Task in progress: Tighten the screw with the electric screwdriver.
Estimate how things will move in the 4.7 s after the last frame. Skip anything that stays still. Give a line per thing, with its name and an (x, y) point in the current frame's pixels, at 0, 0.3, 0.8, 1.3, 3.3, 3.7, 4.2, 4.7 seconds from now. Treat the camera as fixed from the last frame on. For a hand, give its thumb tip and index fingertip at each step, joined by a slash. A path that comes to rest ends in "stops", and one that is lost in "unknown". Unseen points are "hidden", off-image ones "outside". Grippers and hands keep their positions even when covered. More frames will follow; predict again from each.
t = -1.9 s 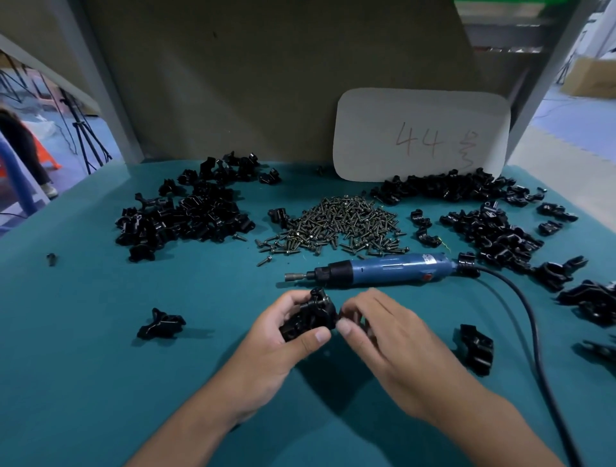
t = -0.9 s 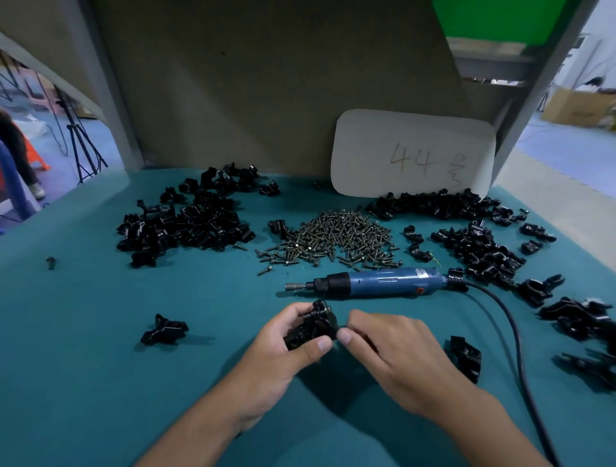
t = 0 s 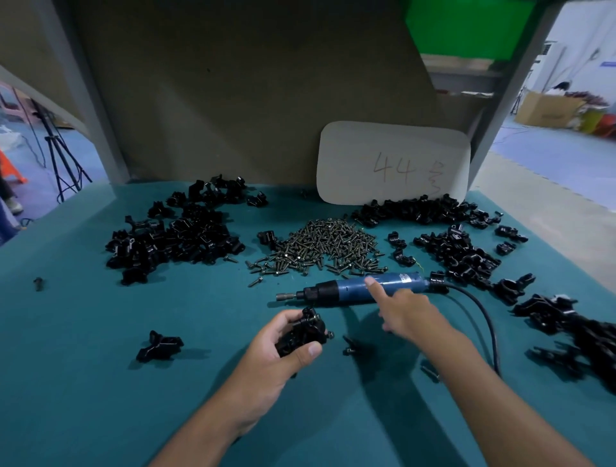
blue electric screwdriver: (361, 290) (358, 290) (455, 258) (452, 295) hidden hidden hidden hidden
right hand: (369, 277)/(383, 312) (366, 273)/(374, 298) (446, 230)/(461, 219) (462, 259)/(477, 256) unknown

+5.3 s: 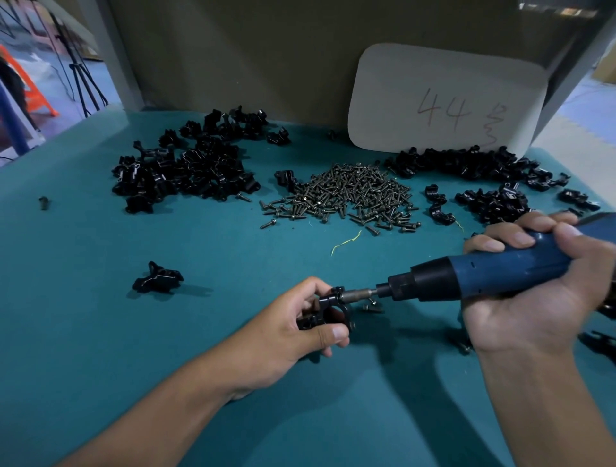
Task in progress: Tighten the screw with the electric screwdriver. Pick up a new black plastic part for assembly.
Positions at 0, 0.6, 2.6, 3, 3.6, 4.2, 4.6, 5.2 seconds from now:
black plastic clamp assembly: (327, 313) (326, 309) outside hidden hidden hidden hidden hidden
blue electric screwdriver: (501, 268) (501, 266) (414, 259) stops
small black plastic clamp cap: hidden hidden hidden hidden hidden (405, 158) (406, 170) (412, 213)
left hand: (344, 328)/(338, 314) (343, 325)/(340, 310) (311, 284)/(339, 277) unknown
right hand: (542, 231)/(559, 227) (540, 228)/(555, 218) outside unknown

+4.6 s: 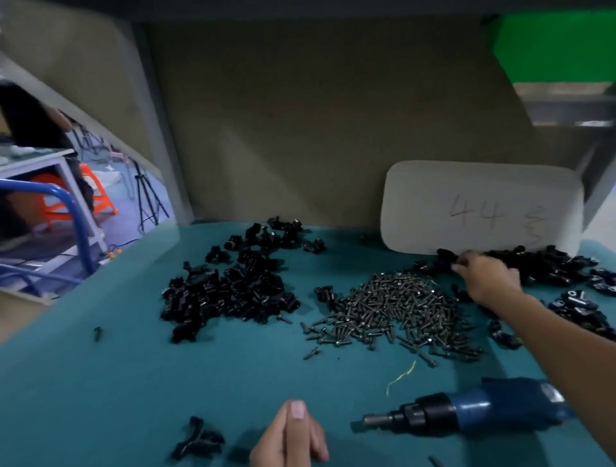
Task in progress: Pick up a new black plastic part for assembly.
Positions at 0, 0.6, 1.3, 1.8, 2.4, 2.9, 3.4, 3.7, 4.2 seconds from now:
small black plastic clamp cap: (453, 291) (492, 397) (429, 465) outside outside outside outside (442, 459) outside
black plastic clamp body: hidden (271, 298) outside (388, 458) (407, 466) (380, 466) outside outside outside

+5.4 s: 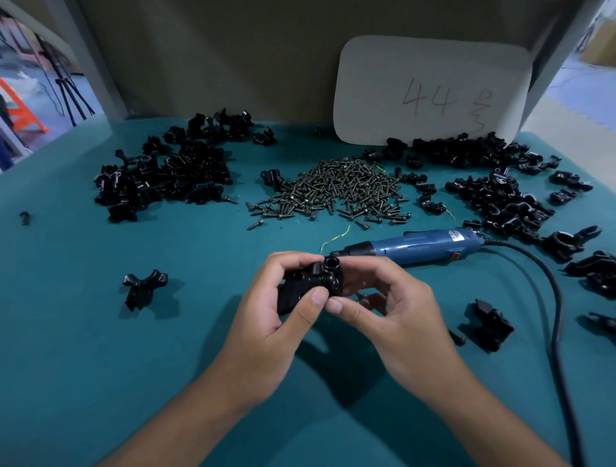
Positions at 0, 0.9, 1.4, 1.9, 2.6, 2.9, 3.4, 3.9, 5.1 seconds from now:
small black plastic clamp cap: (331, 274) (325, 272) (315, 265) (318, 270) (321, 271) (326, 278) (327, 281) (333, 285) (317, 263)
black plastic clamp body: (302, 286) (300, 286) (291, 275) (294, 280) (298, 282) (302, 286) (305, 289) (309, 292) (293, 278)
dark metal screw: hidden hidden (359, 218) (333, 270) (332, 275) (335, 276) (337, 281) (343, 288) (321, 260)
left hand: (322, 287)/(324, 259) (318, 284)/(321, 267) (308, 275)/(310, 257) (311, 279)/(314, 263) (318, 280)/(319, 265) (324, 283)/(323, 270) (327, 286)/(325, 269) (331, 290)/(330, 271) (323, 293)/(316, 266)
right hand: (328, 300)/(334, 262) (333, 294)/(340, 259) (368, 214)/(366, 213) (341, 271)/(339, 268) (337, 286)/(334, 277) (338, 285)/(339, 267) (337, 272)/(344, 293) (351, 281)/(362, 310) (374, 219)/(377, 220)

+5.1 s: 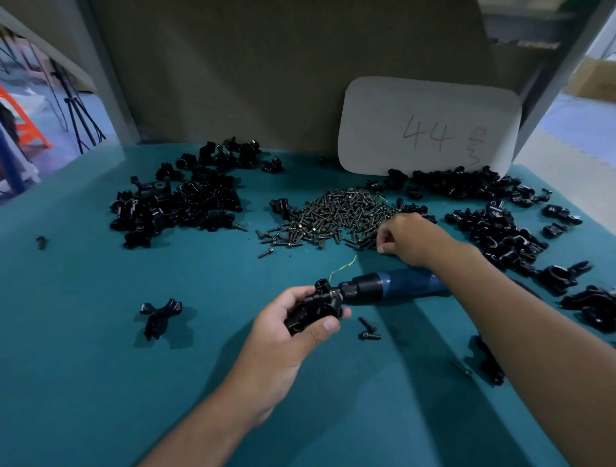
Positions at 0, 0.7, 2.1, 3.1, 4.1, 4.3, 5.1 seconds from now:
small black plastic clamp cap: (330, 297) (336, 302) (345, 316) (346, 318) (350, 323) stops
black plastic clamp body: (307, 311) (312, 316) (320, 328) (321, 329) (326, 333) stops
dark metal screw: (334, 294) (339, 297) (347, 307) (348, 309) (353, 313) (358, 322) (360, 323)
dark metal screw: hidden (356, 317) (359, 329) (359, 330) (366, 335) stops
left hand: (337, 327)/(328, 299) (340, 331)/(337, 303) (349, 343)/(347, 311) (346, 345)/(342, 311) (355, 349)/(346, 317) (361, 353)/(347, 318) (353, 348)/(348, 314)
right hand: (378, 249)/(382, 250) (365, 318)/(371, 310) (359, 332)/(370, 330) (362, 318)/(380, 343) (375, 324)/(374, 333) (367, 320)/(364, 315) (364, 321)/(368, 323)

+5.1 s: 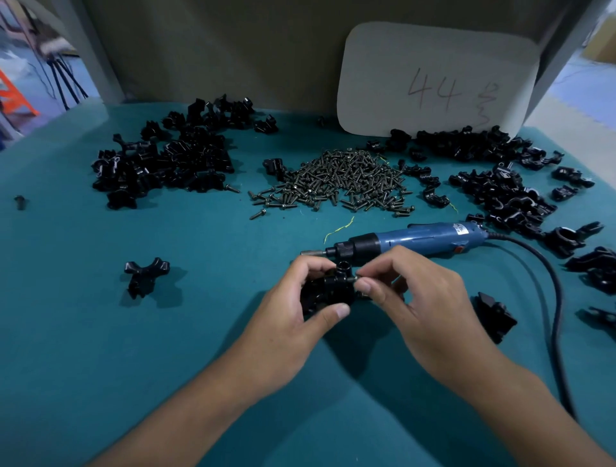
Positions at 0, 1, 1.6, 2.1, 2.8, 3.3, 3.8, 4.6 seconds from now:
small black plastic clamp cap: (345, 282) (347, 280) (345, 279) (344, 278) (342, 283) (342, 303) (333, 279) (332, 271)
black plastic clamp body: (322, 292) (322, 291) (322, 290) (321, 289) (318, 293) (312, 311) (316, 279) (307, 282)
dark metal screw: (361, 296) hidden (361, 294) (358, 294) (361, 296) (357, 293) (353, 289) (346, 283)
left hand: (347, 305)/(342, 270) (351, 293)/(345, 267) (346, 294)/(341, 272) (345, 295)/(341, 266) (345, 285)/(342, 278) (332, 290)/(358, 299) (334, 291)/(349, 278) (329, 294)/(329, 263)
right hand: (358, 277)/(363, 280) (358, 274)/(372, 311) (368, 268)/(367, 285) (357, 273)/(364, 292) (365, 272)/(357, 271) (377, 272)/(360, 274) (382, 264)/(373, 280) (362, 313)/(371, 322)

